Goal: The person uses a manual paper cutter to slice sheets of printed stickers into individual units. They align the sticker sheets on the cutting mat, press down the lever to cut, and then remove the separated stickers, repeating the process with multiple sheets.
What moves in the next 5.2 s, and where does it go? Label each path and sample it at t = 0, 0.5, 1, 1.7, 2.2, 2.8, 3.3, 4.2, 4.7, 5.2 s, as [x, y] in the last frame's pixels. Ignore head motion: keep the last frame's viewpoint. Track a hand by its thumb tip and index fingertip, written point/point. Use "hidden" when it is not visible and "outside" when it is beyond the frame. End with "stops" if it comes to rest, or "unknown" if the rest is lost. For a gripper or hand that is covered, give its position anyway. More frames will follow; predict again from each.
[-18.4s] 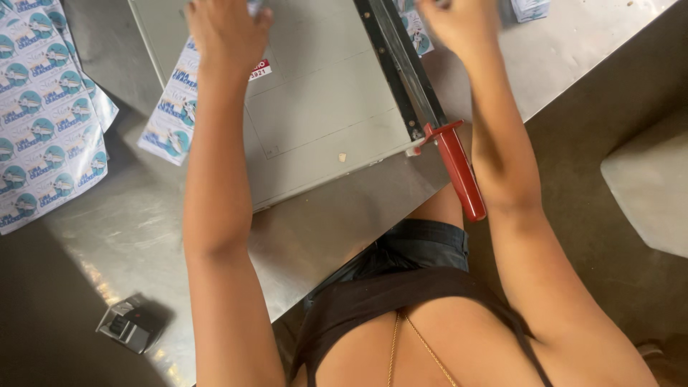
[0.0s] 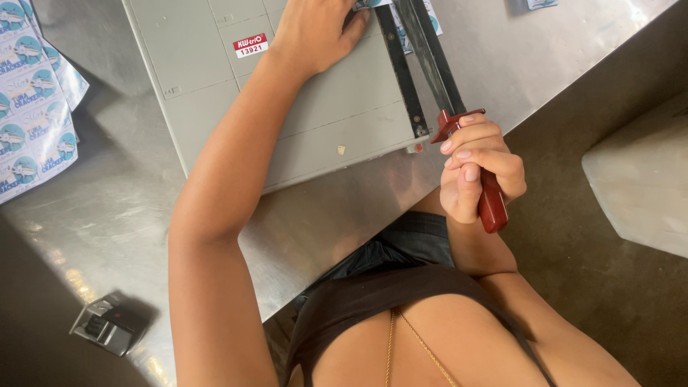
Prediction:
paper cutter lever with red handle: [469, 145] [468, 146] [459, 157] [449, 159] stops
single cut sticker: hidden hidden hidden outside [330, 0] outside [440, 41] hidden hidden hidden
bunch of cut stickers: [426, 19] [426, 19] [426, 19] [426, 19] [426, 19] outside [461, 88] [449, 83] [467, 93] [467, 90]
right hand: [472, 162]/[469, 158] [471, 163]/[468, 159] [451, 169]/[467, 159] [516, 72]/[524, 49] [468, 59]/[464, 47] [396, 46]/outside [513, 102]/[523, 82] [474, 129]/[483, 106] [464, 156]/[467, 126] [453, 156]/[463, 122]

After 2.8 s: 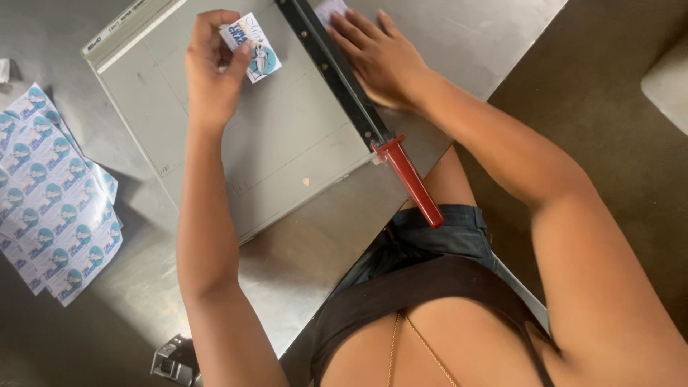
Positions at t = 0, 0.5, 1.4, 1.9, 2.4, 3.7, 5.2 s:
single cut sticker: [253, 48] [392, 47] hidden hidden hidden hidden hidden
bunch of cut stickers: [335, 15] [415, 87] [409, 84] [424, 89] [422, 87] [426, 86] [410, 60]
left hand: [249, 48]/[235, 24] [391, 28]/[378, 29] [395, 80]/[378, 38] [401, 73]/[385, 38] [401, 58]/[386, 33] [413, 93]/[411, 50] [388, 42]/[381, 48]
right hand: [345, 69]/[331, 28] [475, 83]/[474, 61] [444, 122]/[442, 98] [440, 151]/[435, 121] [421, 156]/[421, 120] [416, 113]/[445, 68] [406, 67]/[402, 30]

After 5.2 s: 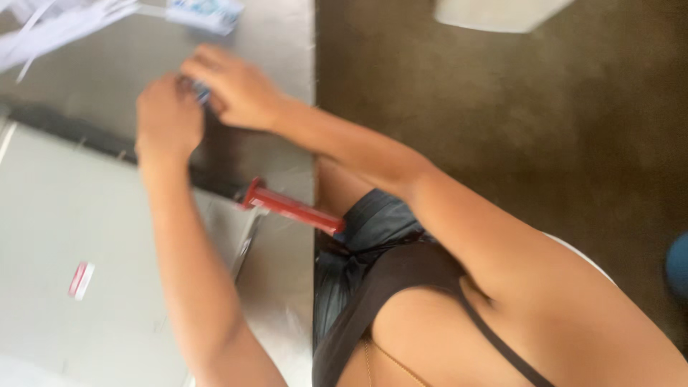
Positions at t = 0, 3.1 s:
bunch of cut stickers: [201, 92] outside
left hand: [185, 83]/[186, 91] outside
right hand: [215, 96]/[180, 69] [266, 95]/[247, 70]

